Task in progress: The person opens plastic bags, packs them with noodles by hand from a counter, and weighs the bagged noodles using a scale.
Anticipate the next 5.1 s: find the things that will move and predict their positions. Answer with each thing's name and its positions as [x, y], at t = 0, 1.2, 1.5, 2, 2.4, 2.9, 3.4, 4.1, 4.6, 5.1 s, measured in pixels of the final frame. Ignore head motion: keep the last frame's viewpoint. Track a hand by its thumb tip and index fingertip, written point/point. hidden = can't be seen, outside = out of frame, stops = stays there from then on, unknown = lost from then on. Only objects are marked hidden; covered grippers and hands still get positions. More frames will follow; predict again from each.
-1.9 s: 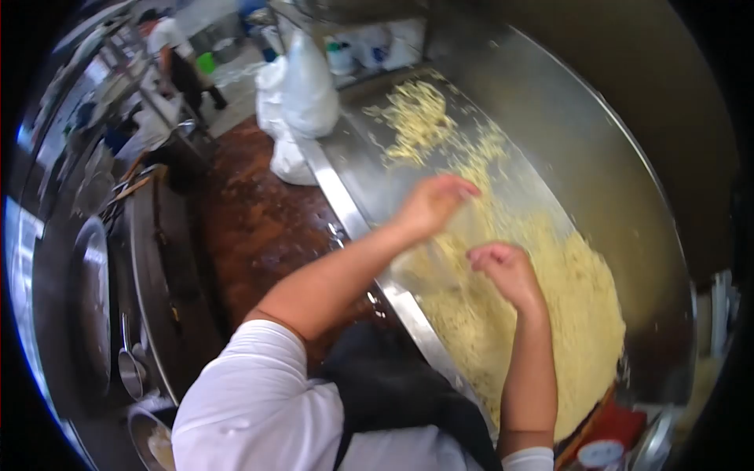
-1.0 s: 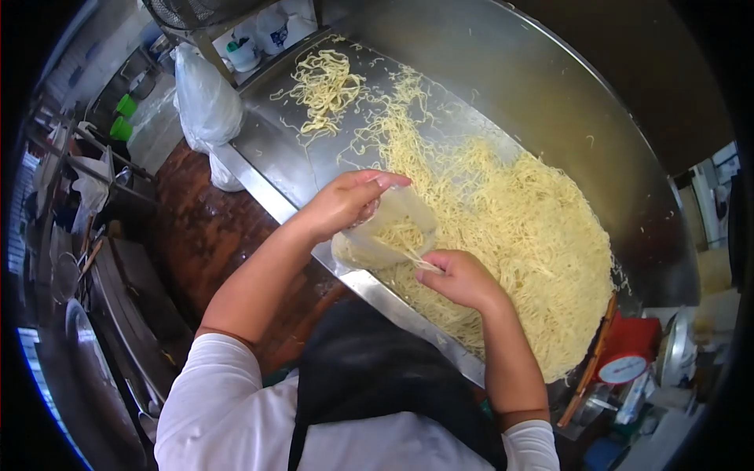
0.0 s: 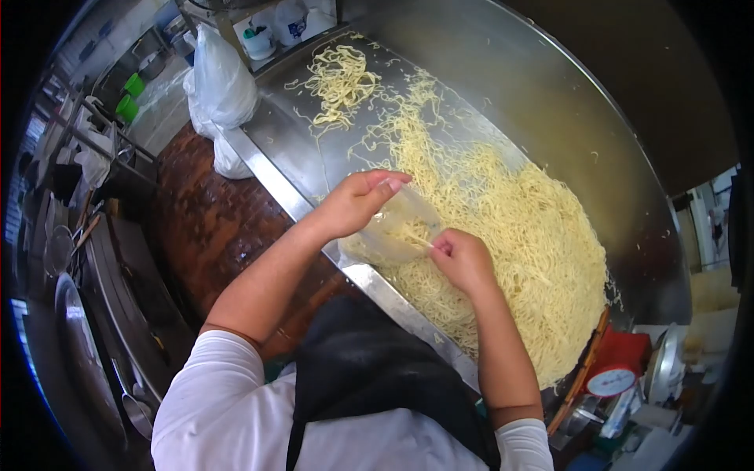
clear plastic bag of noodles: [389, 233] [415, 250] [393, 225] [393, 225] [404, 225] [408, 233] [437, 251] [431, 247] [437, 244] [622, 341]
long bunch of noodle strands: hidden [515, 220] [438, 118] hidden hidden hidden hidden hidden hidden hidden
left hand: [397, 185]/[406, 181] [612, 125]/[614, 172] outside/[489, 14] [431, 277]/[454, 234] [395, 260]/[386, 236] [406, 183]/[409, 191] [438, 193]/[446, 198] [420, 220]/[406, 227] [410, 248]/[413, 240] [488, 212]/[497, 209]
right hand: [435, 253]/[439, 251] [455, 274]/[461, 242] [451, 281]/[450, 272] [460, 275]/[474, 252] [418, 262]/[440, 224] [444, 259]/[451, 253] [460, 244]/[463, 228] [509, 235]/[513, 242] [461, 241]/[459, 227] [587, 329]/[589, 322]

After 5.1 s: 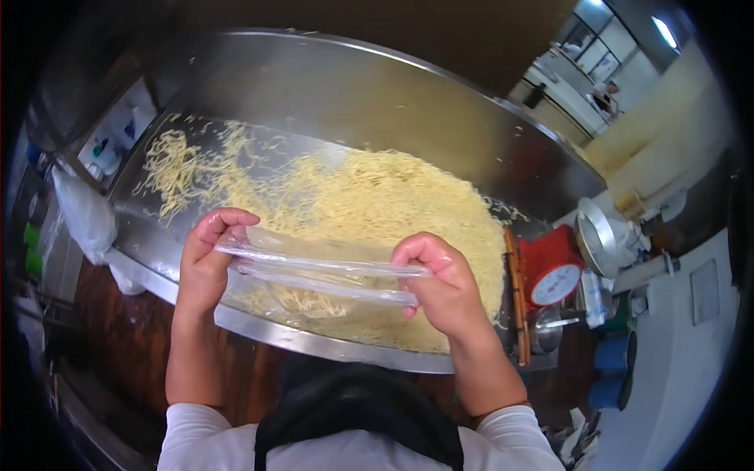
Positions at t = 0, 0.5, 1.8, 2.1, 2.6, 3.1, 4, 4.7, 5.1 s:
clear plastic bag of noodles: [318, 280] [655, 308] [629, 264] [642, 273] [627, 271] [627, 259] [605, 246] [619, 254] [605, 241]
long bunch of noodle strands: hidden hidden hidden hidden hidden [646, 222] [616, 119] hidden hidden
left hand: [241, 228]/[249, 221] [644, 220]/[647, 217] [635, 240]/[628, 224] [633, 239]/[628, 222] [630, 261]/[632, 258] [640, 219]/[634, 219] unknown
right hand: [402, 273]/[394, 266] [660, 288]/[660, 283] [641, 266]/[642, 252] [660, 270]/[660, 265] [625, 249]/[623, 244] [652, 237]/[650, 230] [618, 239]/[616, 236] [645, 239]/[642, 231] [632, 246]/[635, 236]

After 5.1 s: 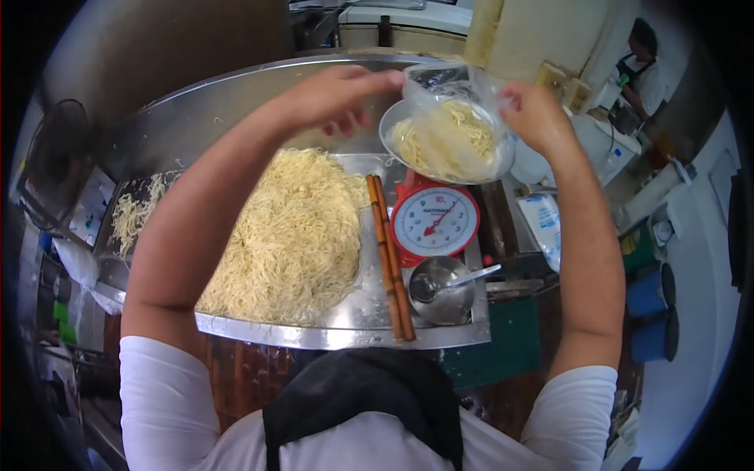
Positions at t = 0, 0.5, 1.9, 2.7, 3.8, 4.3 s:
clear plastic bag of noodles: [448, 130] [460, 126] [425, 120] [425, 120] [461, 137] [454, 132]
small pinch of noodle strands: hidden hidden [248, 200] [209, 157] [459, 68] [468, 70]
left hand: [396, 80]/[377, 98] [235, 256]/[234, 251] [236, 207]/[252, 210] [252, 242]/[268, 218] [446, 110]/[424, 98] [425, 115]/[405, 117]
right hand: [499, 113]/[506, 98] [522, 87]/[526, 71] [242, 194]/[241, 200] [199, 133]/[201, 146] [474, 76]/[465, 77] [482, 86]/[479, 79]

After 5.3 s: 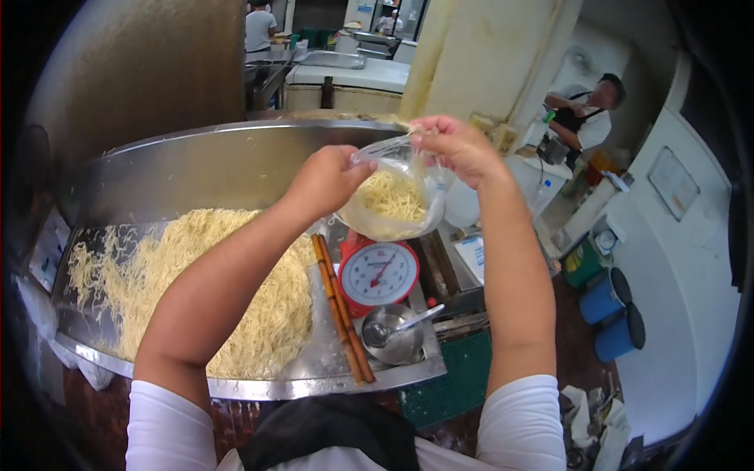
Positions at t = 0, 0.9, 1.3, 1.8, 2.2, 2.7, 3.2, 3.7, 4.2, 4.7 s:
clear plastic bag of noodles: [395, 192] [383, 201] [379, 204] [383, 208] [345, 171] [243, 356] [241, 361] [259, 360] [243, 360] [244, 373]
left hand: [374, 168]/[361, 175] [370, 146]/[369, 155] [374, 167]/[367, 159] [329, 213]/[336, 204] [274, 109]/[276, 116] [195, 301]/[196, 298] [198, 344]/[196, 328] [254, 358]/[252, 354] [232, 334]/[241, 333] [263, 370]/[262, 350]
right hand: [416, 138]/[411, 128] [404, 175]/[399, 170] [396, 193]/[405, 187] [443, 191]/[439, 191] [442, 94]/[430, 91] [312, 314]/[311, 315] [262, 381]/[271, 335] [256, 351]/[263, 348] [235, 329]/[232, 332] [223, 340]/[222, 348]

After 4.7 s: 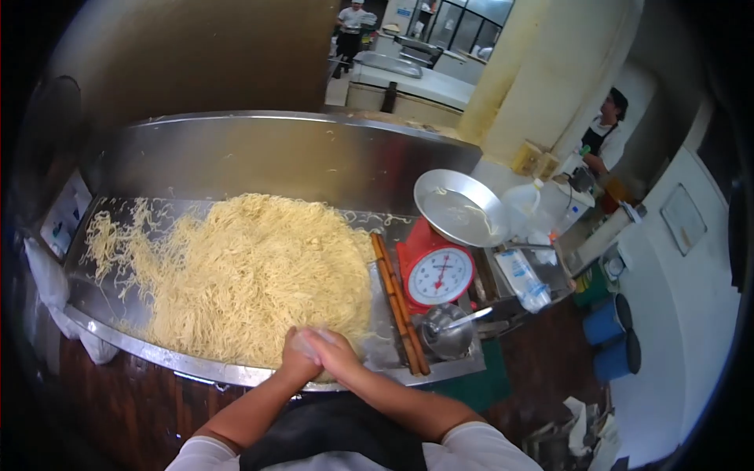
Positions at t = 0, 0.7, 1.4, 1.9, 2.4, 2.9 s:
clear plastic bag of noodles: [316, 365] [334, 364] stops
left hand: [328, 361]/[327, 341] [332, 353]/[325, 334] [333, 346]/[337, 333] [324, 355]/[334, 336] [324, 354]/[324, 358] [331, 353]/[327, 346]
right hand: [307, 331]/[301, 340] [341, 354]/[337, 366] [340, 339]/[337, 346] [330, 340]/[328, 327] [328, 355]/[328, 340] [337, 353]/[336, 349]

